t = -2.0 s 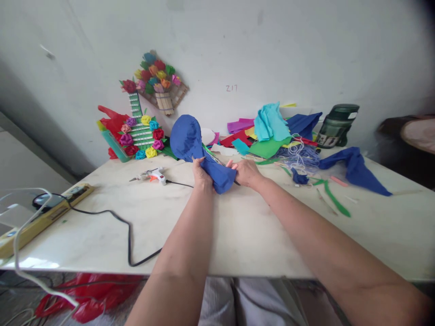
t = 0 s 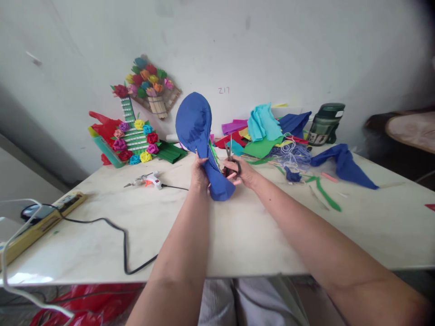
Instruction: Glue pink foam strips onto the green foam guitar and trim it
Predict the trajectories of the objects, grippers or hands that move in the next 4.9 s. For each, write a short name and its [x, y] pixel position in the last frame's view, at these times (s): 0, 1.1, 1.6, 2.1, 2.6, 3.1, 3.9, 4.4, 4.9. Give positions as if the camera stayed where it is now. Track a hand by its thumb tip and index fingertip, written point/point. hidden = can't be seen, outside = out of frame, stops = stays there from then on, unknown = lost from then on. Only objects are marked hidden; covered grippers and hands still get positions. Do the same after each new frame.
blue-backed craft guitar: [202, 145] [225, 163] [220, 167] [200, 159] [207, 163] [210, 162] stops
black-handled scissors: [230, 160] [242, 152] [236, 155] [236, 163] [236, 169] [241, 167] [240, 164] [241, 156] [242, 156]
left hand: [206, 160]/[204, 148] [227, 162]/[229, 161] [226, 165]/[221, 162] [203, 155]/[200, 155] [212, 160]/[211, 161] [216, 160]/[209, 157] [214, 161]/[216, 161] [213, 162]/[217, 158] [212, 161]/[217, 155]
right hand: [222, 160]/[227, 163] [231, 155]/[238, 152] [226, 158]/[231, 156] [231, 171]/[237, 168] [233, 177]/[238, 171] [238, 171]/[244, 169] [241, 168]/[243, 167] [234, 155]/[237, 154] unknown

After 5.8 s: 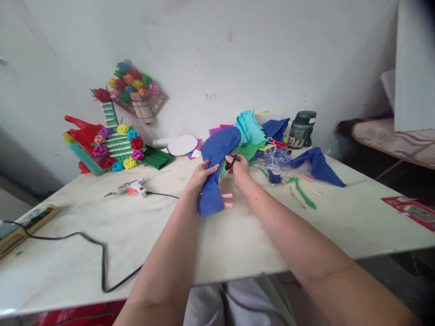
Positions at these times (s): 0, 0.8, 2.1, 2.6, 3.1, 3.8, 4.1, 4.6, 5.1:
blue-backed craft guitar: [215, 167] [215, 169] [212, 163] [201, 167] [201, 167] [200, 163] [200, 164] [203, 167] [204, 168]
left hand: [220, 166]/[212, 157] [224, 165]/[217, 161] [226, 169]/[208, 156] [209, 163]/[203, 160] [208, 163]/[202, 160] [211, 167]/[198, 157] [211, 166]/[198, 157] [212, 168]/[202, 158] [213, 169]/[201, 159]
right hand: [227, 156]/[231, 155] [224, 159]/[231, 155] [228, 155]/[236, 150] [232, 157]/[230, 166] [232, 162]/[230, 170] [228, 167]/[231, 171] [229, 166]/[230, 170] [227, 167]/[227, 171] [224, 168]/[230, 172]

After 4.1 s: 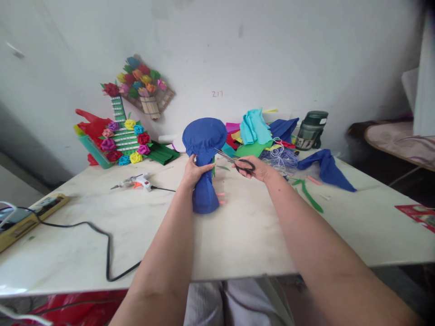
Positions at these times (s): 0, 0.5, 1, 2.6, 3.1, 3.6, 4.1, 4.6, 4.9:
blue-backed craft guitar: [205, 161] [208, 164] [208, 165] hidden [197, 158] [195, 157] stops
black-handled scissors: [235, 161] [234, 163] [231, 161] [229, 165] [227, 166] [218, 172] [214, 169] stops
right hand: [234, 164]/[235, 169] [232, 166]/[232, 170] [228, 166]/[234, 170] [229, 171]/[231, 172] [224, 173]/[228, 174] [214, 181]/[216, 174] [217, 184]/[215, 174] [217, 184]/[212, 177] [217, 181]/[214, 176]

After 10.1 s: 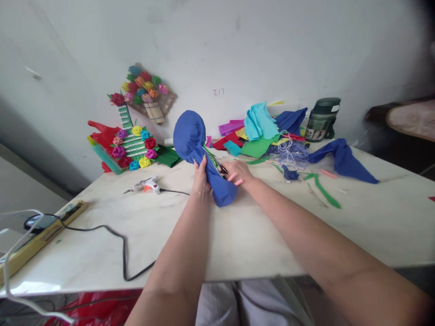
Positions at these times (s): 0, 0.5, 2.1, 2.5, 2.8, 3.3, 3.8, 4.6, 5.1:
blue-backed craft guitar: [202, 157] [199, 155] hidden [194, 155] stops
right hand: [219, 172]/[221, 170] [228, 181]/[224, 176] [222, 179]/[222, 173] stops

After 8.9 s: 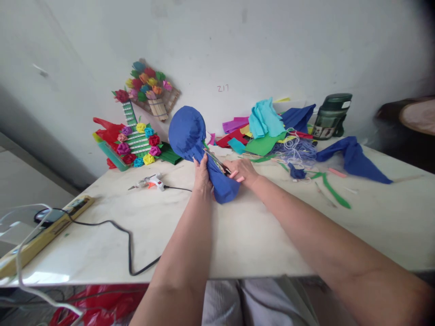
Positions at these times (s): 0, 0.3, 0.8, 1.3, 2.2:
black-handled scissors: [221, 165] [222, 165] [226, 163] [228, 165] [234, 154]
right hand: [223, 172]/[224, 169] [223, 172]/[224, 169] [224, 171]/[227, 165] [224, 172]/[227, 167] [222, 158]/[228, 154]

